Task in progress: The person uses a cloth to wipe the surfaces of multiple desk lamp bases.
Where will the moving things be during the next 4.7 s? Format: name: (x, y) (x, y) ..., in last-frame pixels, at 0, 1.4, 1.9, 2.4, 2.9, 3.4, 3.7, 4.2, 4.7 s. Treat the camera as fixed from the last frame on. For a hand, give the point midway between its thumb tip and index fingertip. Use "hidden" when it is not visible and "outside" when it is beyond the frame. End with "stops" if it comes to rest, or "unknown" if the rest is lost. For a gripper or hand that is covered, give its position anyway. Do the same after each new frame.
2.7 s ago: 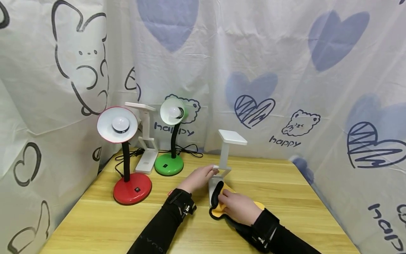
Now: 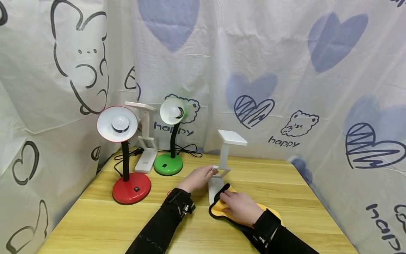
yellow cloth with black trim: (235, 216) (235, 218) (241, 219) (228, 217) (237, 219) (240, 222) (243, 222) (231, 228) (229, 213)
right hand: (221, 208) (216, 208) (224, 208) (207, 207) (218, 208) (226, 208) (223, 208) (209, 194) (202, 185)

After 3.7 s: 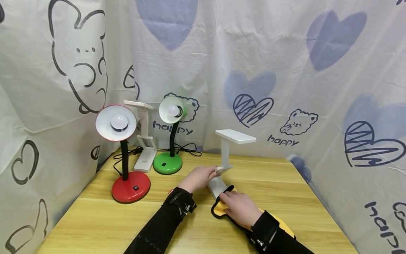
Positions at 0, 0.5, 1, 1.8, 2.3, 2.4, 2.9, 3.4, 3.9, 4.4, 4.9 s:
yellow cloth with black trim: (242, 221) (230, 226) (228, 212) (241, 237) (236, 233) (234, 233) (227, 228) (235, 237) (236, 239) (226, 231) (222, 228)
right hand: (222, 207) (208, 192) (201, 184) (219, 207) (209, 192) (206, 190) (202, 186) (220, 207) (223, 211) (207, 193) (203, 187)

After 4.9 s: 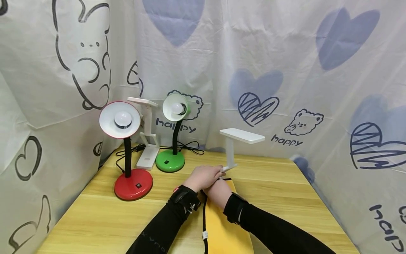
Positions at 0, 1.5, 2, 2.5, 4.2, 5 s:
yellow cloth with black trim: (225, 228) (224, 226) (231, 231) (241, 235) (261, 206) (278, 202)
white folding desk lamp: (230, 162) (230, 162) (230, 162) (230, 162) (226, 162) (247, 154)
left hand: (220, 175) (221, 175) (221, 176) (221, 176) (218, 196) (233, 185)
right hand: (206, 187) (206, 183) (216, 198) (225, 206) (274, 187) (295, 189)

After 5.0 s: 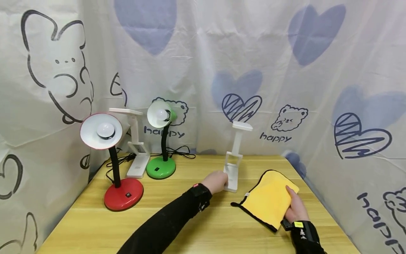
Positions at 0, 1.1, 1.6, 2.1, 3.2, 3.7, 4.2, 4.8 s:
white folding desk lamp: (235, 154) (254, 146) stops
green desk lamp: (164, 140) (164, 140) (164, 140) (164, 140) (181, 146) (192, 153) (203, 164) (203, 165)
left hand: (222, 186) (242, 176) (200, 165) (161, 158) (181, 167) (193, 176) (200, 186) (206, 185)

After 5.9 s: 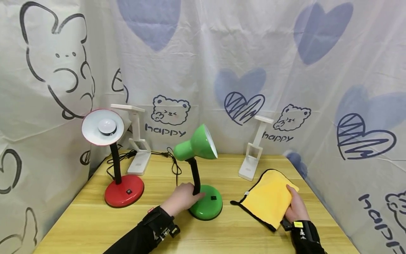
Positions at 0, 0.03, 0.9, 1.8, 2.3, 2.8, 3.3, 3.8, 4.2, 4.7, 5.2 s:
yellow cloth with black trim: (269, 199) (270, 198) (234, 196) (229, 197) (231, 205) (230, 205) (225, 193) (226, 196) (229, 204) (229, 215) (229, 203)
left hand: (199, 197) (199, 197) (198, 189) stops
right hand: (285, 184) (286, 183) (213, 191) (205, 196) (208, 212) (207, 209) (201, 193) (200, 195) (203, 207) (203, 228) (203, 201)

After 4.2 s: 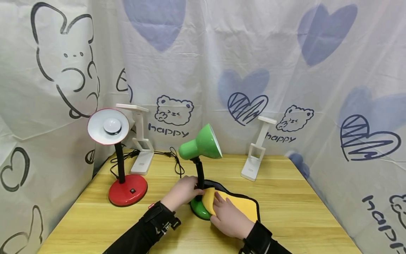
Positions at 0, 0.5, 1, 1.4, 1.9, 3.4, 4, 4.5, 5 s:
yellow cloth with black trim: (232, 205) (232, 215) (232, 203) (230, 197) (232, 208) (228, 196) (231, 207) (232, 215) (230, 208)
right hand: (207, 207) (207, 228) (207, 201) (204, 193) (206, 209) (201, 189) (205, 207) (208, 227) (205, 202)

